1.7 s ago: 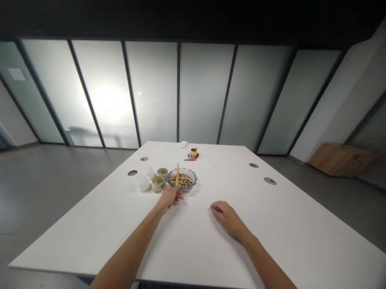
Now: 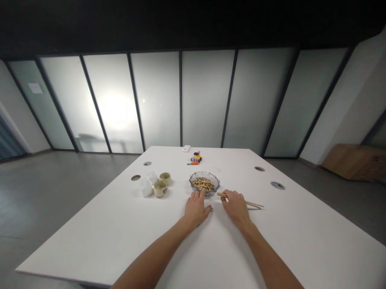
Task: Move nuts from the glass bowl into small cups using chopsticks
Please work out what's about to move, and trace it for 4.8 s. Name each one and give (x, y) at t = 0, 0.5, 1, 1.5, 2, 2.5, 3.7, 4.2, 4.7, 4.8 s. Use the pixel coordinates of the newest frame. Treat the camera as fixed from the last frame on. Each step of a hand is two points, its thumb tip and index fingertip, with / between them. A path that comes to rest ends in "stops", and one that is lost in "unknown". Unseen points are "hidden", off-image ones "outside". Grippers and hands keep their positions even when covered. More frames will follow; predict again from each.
wooden chopsticks: (241, 201) (249, 195) (248, 196) (241, 191) (241, 192) (241, 190) (229, 190) (231, 191) (227, 194) (227, 194)
glass bowl of nuts: (204, 184) (217, 189) stops
small green ceramic cup: (160, 189) (160, 189) (161, 188) (182, 192) (184, 193) stops
left hand: (210, 207)/(205, 190) (199, 198)/(195, 181) (166, 190)/(161, 178) (186, 198)/(181, 184) (188, 200)/(181, 185) stops
right hand: (225, 197)/(222, 198) (232, 188)/(233, 195) (246, 190)/(242, 186) (244, 185)/(238, 184) (242, 181)/(238, 191) (238, 184)/(237, 188) (229, 188)/(228, 191) (229, 188)/(228, 191) (225, 191)/(223, 194) (225, 191)/(223, 194)

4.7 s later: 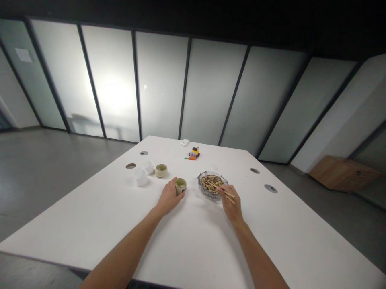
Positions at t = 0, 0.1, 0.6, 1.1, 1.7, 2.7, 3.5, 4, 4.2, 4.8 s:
wooden chopsticks: (221, 191) (221, 191) (233, 189) (214, 191) (231, 188) (230, 187) (215, 192) (224, 188) stops
right hand: (220, 189)/(217, 191) (220, 188)/(217, 191) (233, 184)/(230, 186) (218, 187)/(214, 191) (231, 185)/(227, 186) (233, 184)/(228, 185) (218, 187)/(212, 191) (224, 186)/(221, 187) stops

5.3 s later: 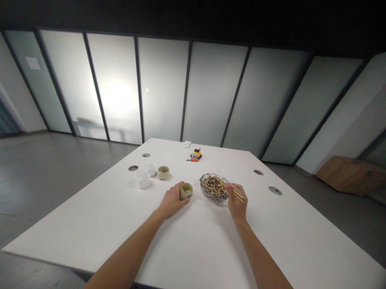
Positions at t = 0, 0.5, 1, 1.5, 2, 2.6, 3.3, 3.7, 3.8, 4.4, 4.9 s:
wooden chopsticks: (230, 189) (227, 189) (234, 190) (217, 194) (238, 191) (244, 192) (239, 191) (222, 193) (226, 191) (240, 192) (241, 190)
right hand: (228, 186)/(224, 185) (224, 186)/(223, 187) (234, 185)/(231, 187) (217, 190)/(214, 194) (237, 184)/(233, 188) (242, 184)/(239, 189) (243, 183)/(239, 189) (226, 186)/(222, 191) (231, 185)/(226, 190) (235, 187)/(233, 189) (239, 185)/(237, 189)

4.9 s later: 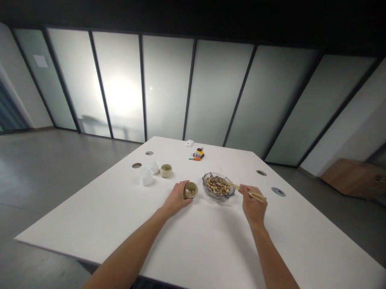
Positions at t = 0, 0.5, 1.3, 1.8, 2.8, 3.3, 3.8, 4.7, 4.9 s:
wooden chopsticks: (244, 190) (240, 190) (234, 191) (241, 190) (240, 191) (241, 191) (233, 191) (228, 191) (233, 190)
right hand: (242, 185)/(239, 188) (237, 186)/(236, 187) (235, 185)/(231, 189) (238, 186)/(236, 189) (239, 185)/(236, 189) (241, 185)/(238, 187) (231, 187)/(228, 189) (226, 188)/(223, 190) (235, 185)/(231, 188)

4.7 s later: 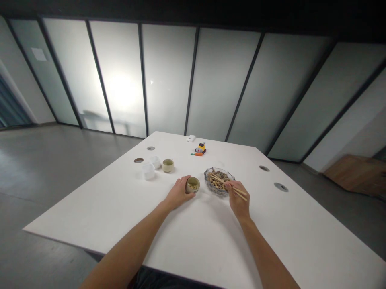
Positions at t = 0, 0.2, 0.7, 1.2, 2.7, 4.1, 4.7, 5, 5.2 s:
right hand: (228, 183)/(225, 185) (237, 181)/(232, 183) (235, 180)/(232, 184) (230, 183)/(227, 185) (230, 185)/(228, 187) (226, 184)/(223, 185) (234, 181)/(230, 184) (229, 183)/(227, 185) (228, 184)/(225, 185)

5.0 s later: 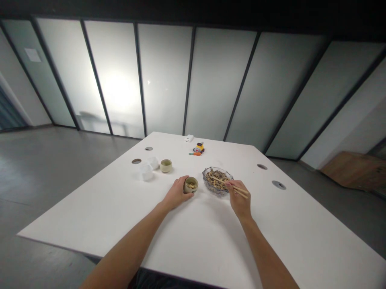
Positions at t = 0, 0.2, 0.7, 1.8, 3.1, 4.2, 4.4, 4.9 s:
wooden chopsticks: (229, 185) (228, 186) (227, 187) (225, 184) (230, 182) (245, 186) (245, 186) (240, 186)
right hand: (228, 183)/(225, 184) (227, 183)/(224, 184) (225, 184)/(222, 185) (222, 181)/(221, 183) (228, 178)/(225, 180) (242, 178)/(238, 181) (241, 179)/(238, 183) (237, 181)/(235, 183)

